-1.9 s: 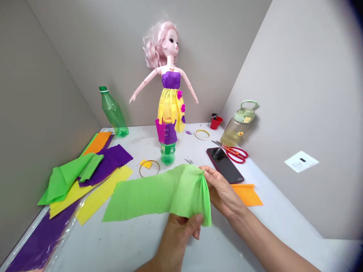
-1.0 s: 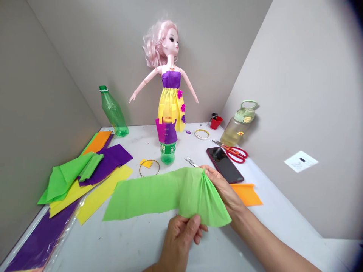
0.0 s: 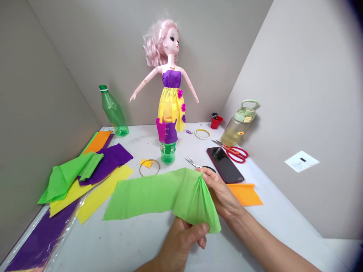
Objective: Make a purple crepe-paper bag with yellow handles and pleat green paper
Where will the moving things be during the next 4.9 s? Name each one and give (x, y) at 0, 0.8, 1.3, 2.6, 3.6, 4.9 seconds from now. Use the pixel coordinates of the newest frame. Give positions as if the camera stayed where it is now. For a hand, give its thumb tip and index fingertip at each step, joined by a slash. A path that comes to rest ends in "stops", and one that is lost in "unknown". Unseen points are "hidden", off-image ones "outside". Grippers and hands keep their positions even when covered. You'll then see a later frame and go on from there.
long green crepe-paper strip: (169, 194) (168, 193) (170, 195) (177, 209) (179, 213) (179, 215)
left hand: (209, 223)/(204, 238) (212, 224)/(207, 220) unknown
right hand: (202, 174)/(200, 174) (200, 174)/(199, 175) (199, 181)/(197, 183) (189, 188)/(189, 193) (187, 196)/(189, 199) (189, 195)/(189, 199)

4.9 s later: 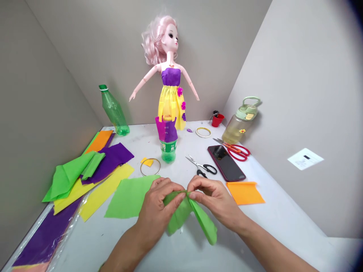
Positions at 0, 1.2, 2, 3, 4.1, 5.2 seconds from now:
long green crepe-paper strip: (179, 213) (179, 210) (185, 208) (187, 199) (187, 207) (189, 205)

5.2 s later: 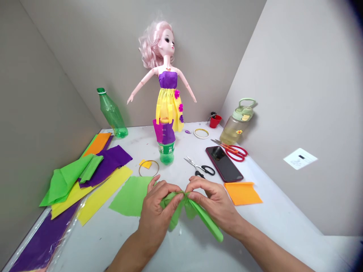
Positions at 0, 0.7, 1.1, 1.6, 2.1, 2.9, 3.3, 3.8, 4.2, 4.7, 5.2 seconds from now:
long green crepe-paper strip: (187, 207) (187, 206) (182, 207) (182, 212) (186, 207) (176, 223) (188, 239) (190, 242) stops
left hand: (181, 193)/(181, 197) (182, 195)/(183, 197) (181, 194)/(181, 196) (182, 194)/(183, 198) (181, 193)/(178, 198) (116, 199)/(112, 194) outside/(184, 258) outside/(187, 267) outside/(192, 265) outside/(186, 262) outside
right hand: (187, 194)/(187, 199) (186, 195)/(186, 195) (190, 187)/(191, 192) (188, 193)/(189, 197) (189, 190)/(190, 196) (200, 202)/(194, 202) (210, 221)/(204, 218) (211, 217)/(205, 217) stops

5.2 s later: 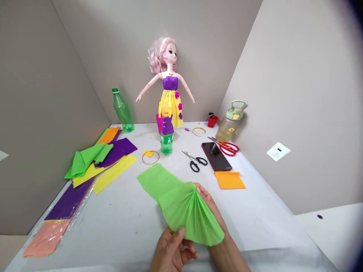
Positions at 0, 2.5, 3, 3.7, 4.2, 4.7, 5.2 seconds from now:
long green crepe-paper strip: (179, 204) (178, 203) (177, 202) (179, 205) (198, 210) (197, 203) (154, 197)
right hand: (196, 188)/(193, 189) (194, 188)/(193, 189) (195, 187)/(193, 187) (191, 188)/(190, 191) (220, 187)/(220, 195) (197, 165)/(198, 170) (172, 165)/(174, 169)

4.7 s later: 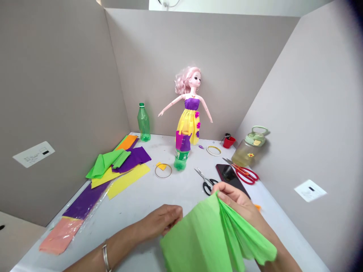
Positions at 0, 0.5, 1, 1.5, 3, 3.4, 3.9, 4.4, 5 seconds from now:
long green crepe-paper strip: (214, 236) (166, 215) (176, 207) (172, 211) (179, 203) stops
left hand: (184, 208)/(175, 225) (165, 172)/(165, 170) (187, 189)/(184, 193) (189, 195)/(186, 196) (185, 189)/(182, 193) stops
right hand: (218, 192)/(216, 197) (187, 185)/(188, 189) (189, 185)/(188, 191) (187, 190)/(186, 194) (189, 186)/(190, 191) (187, 188)/(188, 193) (186, 188)/(186, 189) (189, 186)/(190, 191) (188, 187)/(190, 192)

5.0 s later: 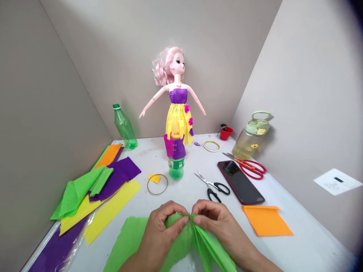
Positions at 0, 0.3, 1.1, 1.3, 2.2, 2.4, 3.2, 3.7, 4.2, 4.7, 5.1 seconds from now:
long green crepe-paper strip: (183, 242) (184, 237) (182, 240) (183, 239) (185, 236) (186, 235) (200, 223) (208, 217) (207, 221) stops
left hand: (188, 216)/(186, 220) (188, 217)/(187, 221) (189, 215)/(187, 222) (188, 215)/(187, 220) (188, 217)/(187, 222) (188, 218)/(186, 223) (198, 226)/(202, 235) (207, 246)/(208, 232) (193, 227)/(197, 222) (195, 227)/(200, 220) (194, 225)/(194, 219)

